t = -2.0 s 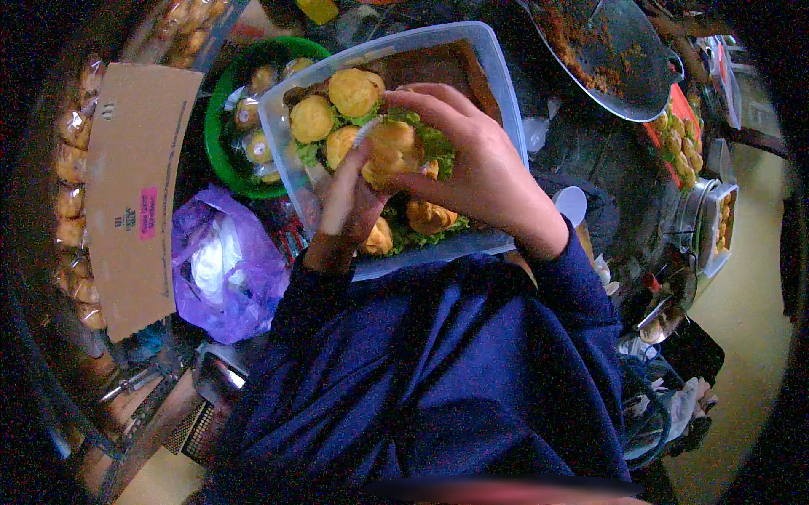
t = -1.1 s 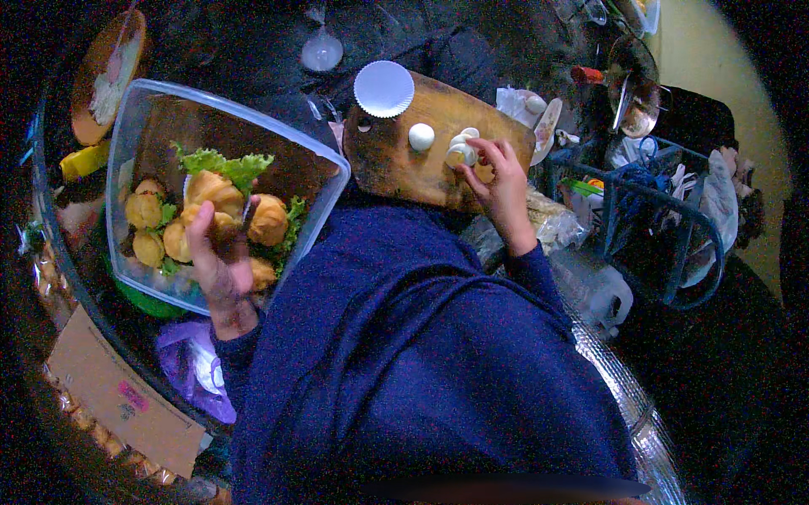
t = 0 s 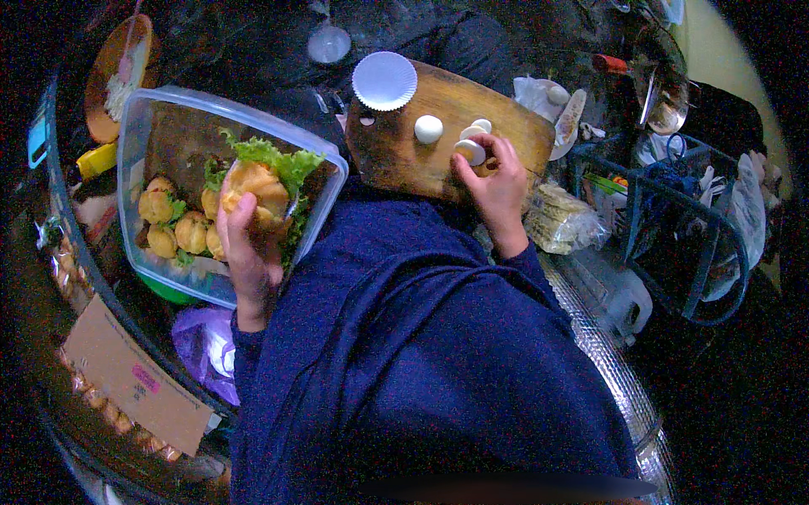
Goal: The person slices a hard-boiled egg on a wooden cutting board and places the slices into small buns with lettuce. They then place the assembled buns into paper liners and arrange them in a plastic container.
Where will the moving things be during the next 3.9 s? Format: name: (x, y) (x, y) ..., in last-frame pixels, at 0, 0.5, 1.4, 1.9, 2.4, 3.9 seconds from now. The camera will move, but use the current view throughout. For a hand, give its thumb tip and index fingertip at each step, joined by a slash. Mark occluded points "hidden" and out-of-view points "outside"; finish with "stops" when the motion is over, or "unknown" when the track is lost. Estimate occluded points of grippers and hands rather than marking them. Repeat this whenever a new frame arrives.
small bun with lettuce in paper liner: (258, 191) (270, 199) (281, 207) (281, 205) (282, 206) (269, 207)
hard-boiled egg slice: (469, 153) (466, 150) (301, 185) (302, 176) (295, 173) (256, 190)
left hand: (243, 196)/(248, 167) (261, 184)/(264, 159) (264, 189)/(270, 164) (268, 197)/(273, 162) (270, 209)/(275, 160) (256, 200)/(263, 156)
right hand: (461, 155)/(477, 141) (463, 152)/(468, 139) (298, 195)/(296, 171) (296, 185)/(294, 161) (290, 182)/(286, 158) (266, 192)/(257, 184)

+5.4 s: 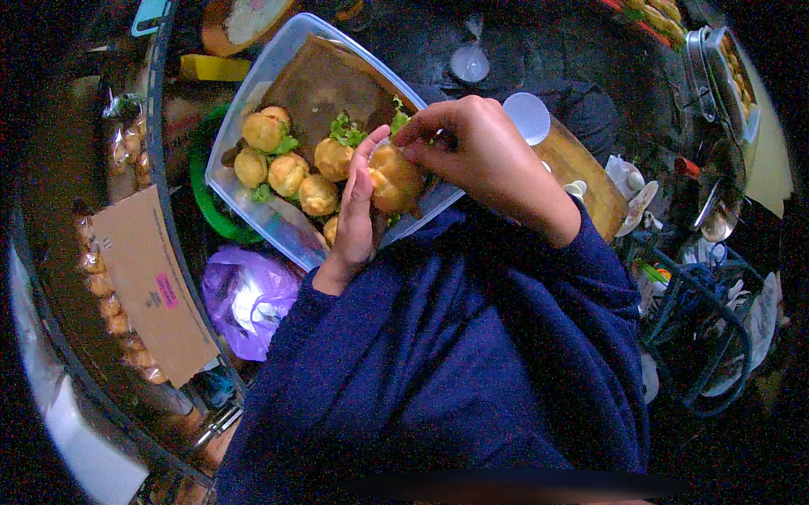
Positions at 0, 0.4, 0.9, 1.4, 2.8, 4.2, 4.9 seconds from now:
small bun with lettuce in paper liner: (394, 177) (390, 170) (379, 151) (414, 111) outside hidden hidden
stack of white paper liners: (526, 119) (526, 119) (526, 119) (526, 119) hidden (523, 117) (442, 169)
left hand: (358, 161)/(383, 128) (363, 163)/(364, 119) (341, 157)/(356, 105) (383, 107)/(395, 85) (425, 29)/(425, 22) (446, 167)/(456, 140) (452, 162)/(470, 121)
right hand: (415, 149)/(410, 138) (417, 137)/(408, 125) (432, 130)/(418, 91) (420, 135)/(450, 54) outside (514, 134)/(524, 129) (446, 195)/(449, 177)

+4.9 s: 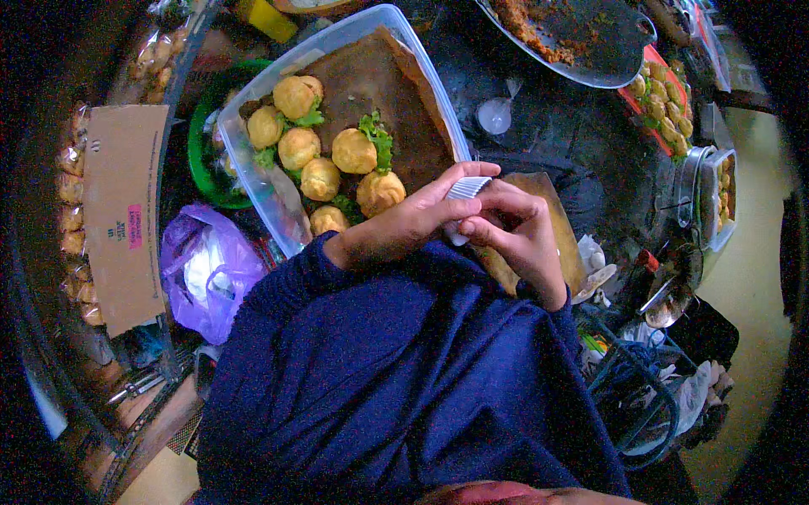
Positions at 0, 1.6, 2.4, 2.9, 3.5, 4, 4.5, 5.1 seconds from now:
stack of white paper liners: (465, 205) (445, 190) (447, 187) (439, 182) (435, 170) (454, 183) stops
single white paper liner: hidden hidden hidden hidden (558, 189) (543, 203) stops
left hand: (480, 202)/(496, 171) (449, 212)/(461, 154) (453, 205)/(461, 148) (454, 205)/(446, 140) (442, 186)/(442, 131) (443, 196)/(462, 147) (450, 196)/(465, 147) (457, 203)/(454, 139)
right hand: (460, 227)/(464, 212) (437, 228)/(437, 218) (447, 213)/(445, 204) (451, 209)/(453, 201) (552, 210)/(555, 204) (447, 212)/(451, 202) (446, 211)/(447, 201) (465, 214)/(468, 208)

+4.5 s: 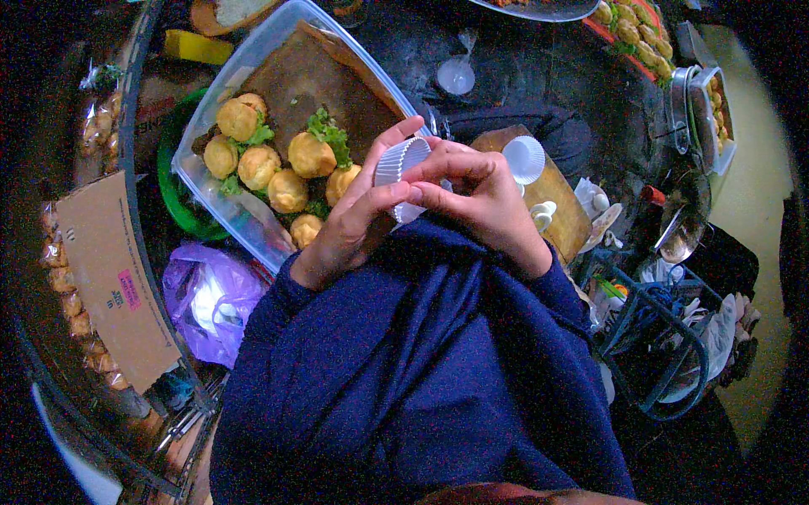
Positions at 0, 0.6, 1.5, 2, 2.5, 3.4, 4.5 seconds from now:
stack of white paper liners: (402, 173) (401, 168) (428, 175) (420, 180) (411, 177) (422, 180) (412, 180)
left hand: (408, 183)/(419, 122) (420, 186)/(405, 116) (430, 190)/(441, 123) (426, 205)/(436, 128) (426, 204)/(421, 122) (420, 207)/(434, 128) (431, 209)/(427, 127)
right hand: (410, 198)/(410, 186) (435, 194)/(438, 186) (458, 208)/(459, 185) (427, 210)/(423, 195) (448, 203)/(447, 194) (429, 226)/(430, 206) (478, 212)/(480, 206)

